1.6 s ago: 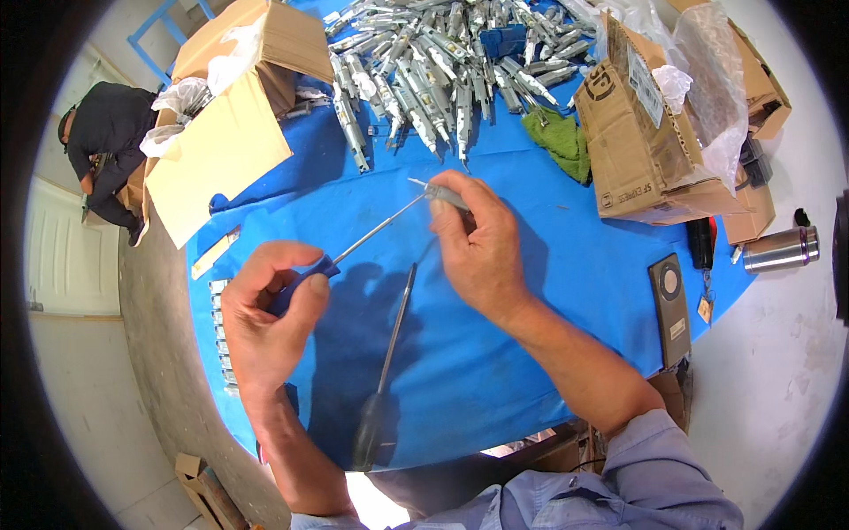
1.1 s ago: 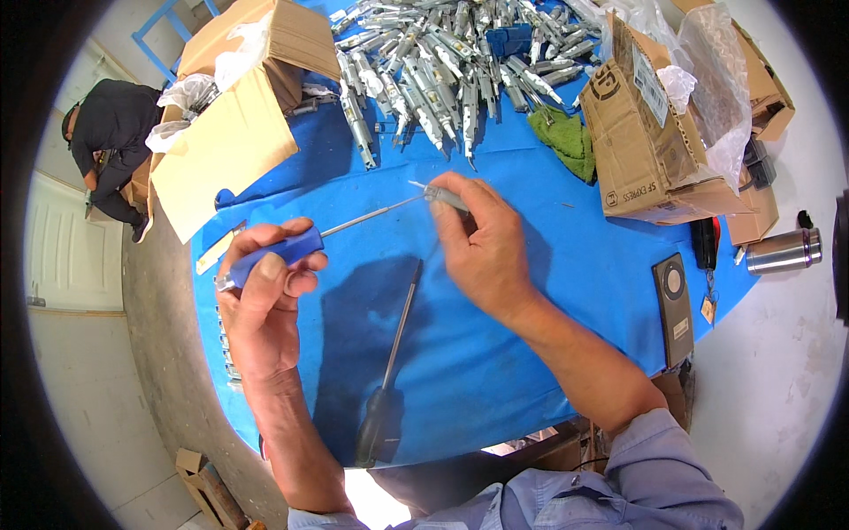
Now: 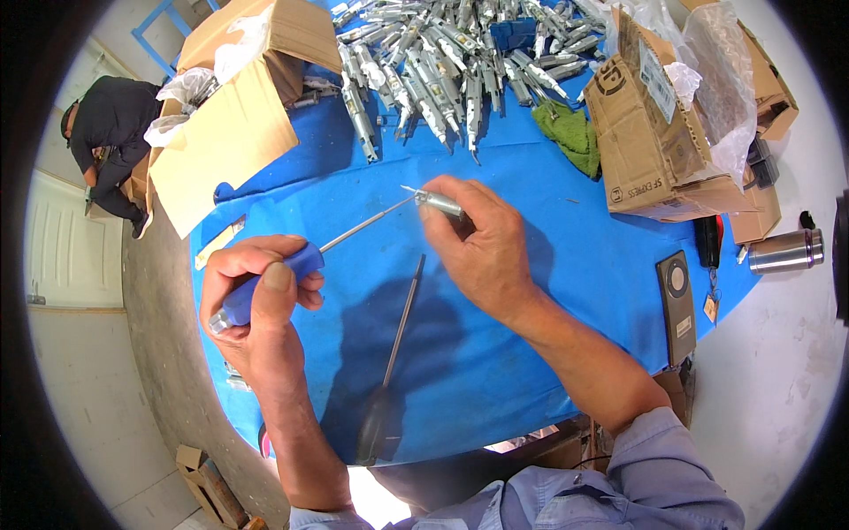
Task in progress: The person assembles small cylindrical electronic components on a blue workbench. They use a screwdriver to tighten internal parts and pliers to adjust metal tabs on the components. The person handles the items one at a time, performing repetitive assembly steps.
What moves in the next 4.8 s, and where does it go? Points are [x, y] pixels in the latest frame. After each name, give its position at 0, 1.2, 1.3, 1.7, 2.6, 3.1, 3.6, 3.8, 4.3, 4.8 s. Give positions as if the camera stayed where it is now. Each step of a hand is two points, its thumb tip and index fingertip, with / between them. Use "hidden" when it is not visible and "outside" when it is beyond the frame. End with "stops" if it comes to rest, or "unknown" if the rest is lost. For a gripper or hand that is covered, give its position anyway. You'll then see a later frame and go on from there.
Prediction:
blue-handled screwdriver: [310, 256] [392, 274] [375, 279] [354, 271] [342, 220] stops
small metal component with white tip: [439, 203] [438, 213] [438, 211] [437, 212] [452, 198] [432, 224] [412, 249] [402, 249] stops
left hand: [277, 265]/[271, 264] [391, 307]/[398, 301] [378, 299]/[380, 292] [350, 293]/[346, 286] [344, 270]/[357, 246] [355, 259]/[349, 227] [388, 267]/[377, 264] [388, 265]/[375, 269] [383, 270]/[380, 267] [384, 270]/[385, 262]
right hand: [427, 210]/[430, 196] [431, 221]/[435, 203] [431, 219]/[436, 203] [428, 220]/[433, 204] [439, 207]/[447, 181] [419, 230]/[421, 203] [412, 258]/[402, 228] [409, 265]/[395, 228] [404, 259]/[398, 229] [405, 254]/[400, 227]

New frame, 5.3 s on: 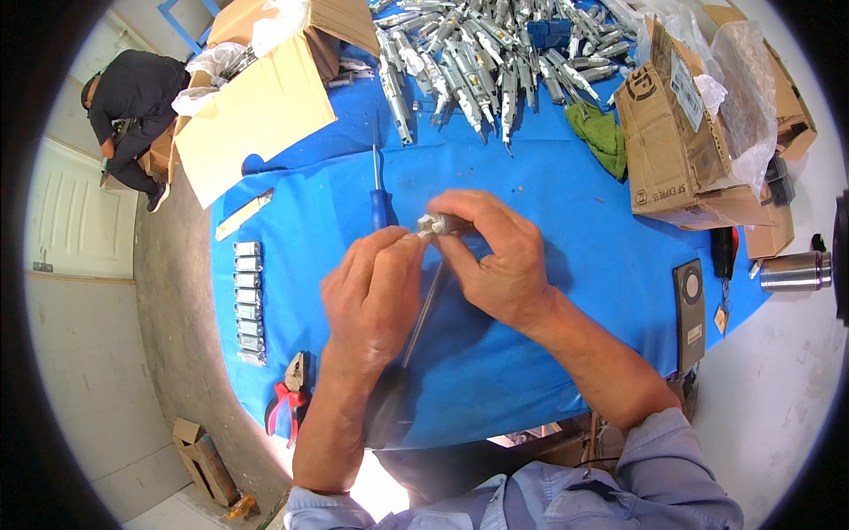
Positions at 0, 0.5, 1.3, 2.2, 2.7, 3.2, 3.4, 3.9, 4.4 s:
blue-handled screwdriver: [379, 197] [379, 197] [379, 197] [383, 206] [409, 231] [406, 231] [359, 201] [379, 205] [379, 205]
black-handled long screwdriver: [405, 364] [405, 364] [405, 364] [405, 364] [405, 364] [405, 364] [405, 364] [405, 364] [363, 439]
small metal component with white tip: [442, 224] [434, 221] [464, 185] [488, 169] [499, 160] [499, 159] [496, 158] [461, 175] [435, 234]
left hand: [416, 242]/[411, 241] [410, 241]/[407, 242] [374, 222]/[352, 217] [350, 248]/[363, 221] [373, 269]/[383, 240] [358, 268]/[373, 241] [339, 241]/[341, 217] [398, 351]/[365, 327] [373, 462]/[355, 449]
right hand: [439, 231]/[436, 199] [447, 218]/[434, 194] [469, 188]/[463, 166] [508, 160]/[486, 155] [523, 155]/[502, 151] [523, 155]/[502, 149] [520, 157]/[502, 149] [475, 169]/[462, 169] [450, 231]/[443, 230]

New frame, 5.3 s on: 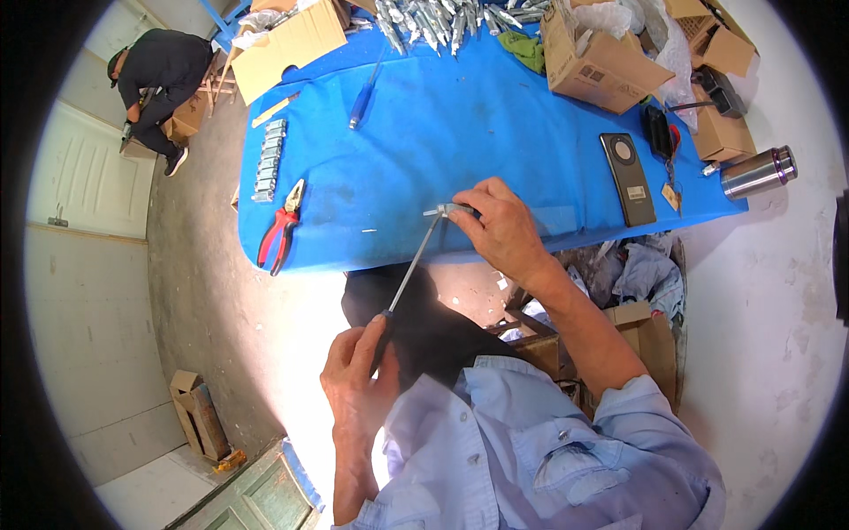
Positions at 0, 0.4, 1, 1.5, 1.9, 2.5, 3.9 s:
black-handled long screwdriver: [393, 305] [389, 303] [382, 295] [380, 286] [383, 278] [379, 288] [370, 269]
left hand: [382, 351]/[381, 320] [378, 348]/[381, 319] [366, 334]/[376, 308] [369, 328]/[374, 294] [371, 318]/[368, 288] [366, 331]/[371, 303] [334, 312]/[360, 281]

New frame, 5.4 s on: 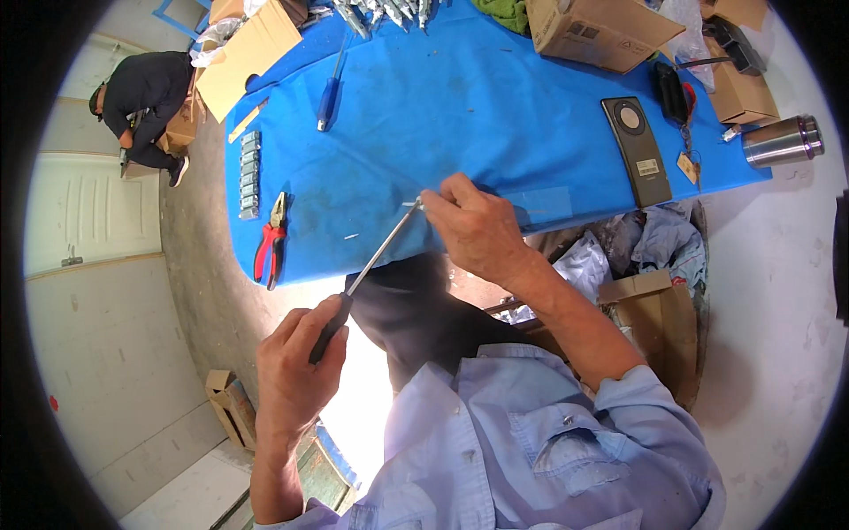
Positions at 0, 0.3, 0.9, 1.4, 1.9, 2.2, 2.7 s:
black-handled long screwdriver: [349, 291] [336, 281] [344, 297] [346, 292] [374, 316] [398, 319] [366, 332]
small metal component with white tip: [422, 201] [422, 201] [425, 207] [425, 212] [419, 217] [417, 211] [410, 226]
left hand: [339, 331]/[336, 301] [317, 321]/[325, 294] [328, 340]/[323, 308] [330, 334]/[323, 301] [368, 357]/[368, 328] [404, 353]/[396, 328] [366, 369]/[358, 346]
right hand: [436, 214]/[431, 202] [434, 214]/[429, 201] [428, 219]/[430, 203] [425, 222]/[430, 208] [419, 225]/[433, 219] [416, 220]/[430, 216] [411, 234]/[425, 226]

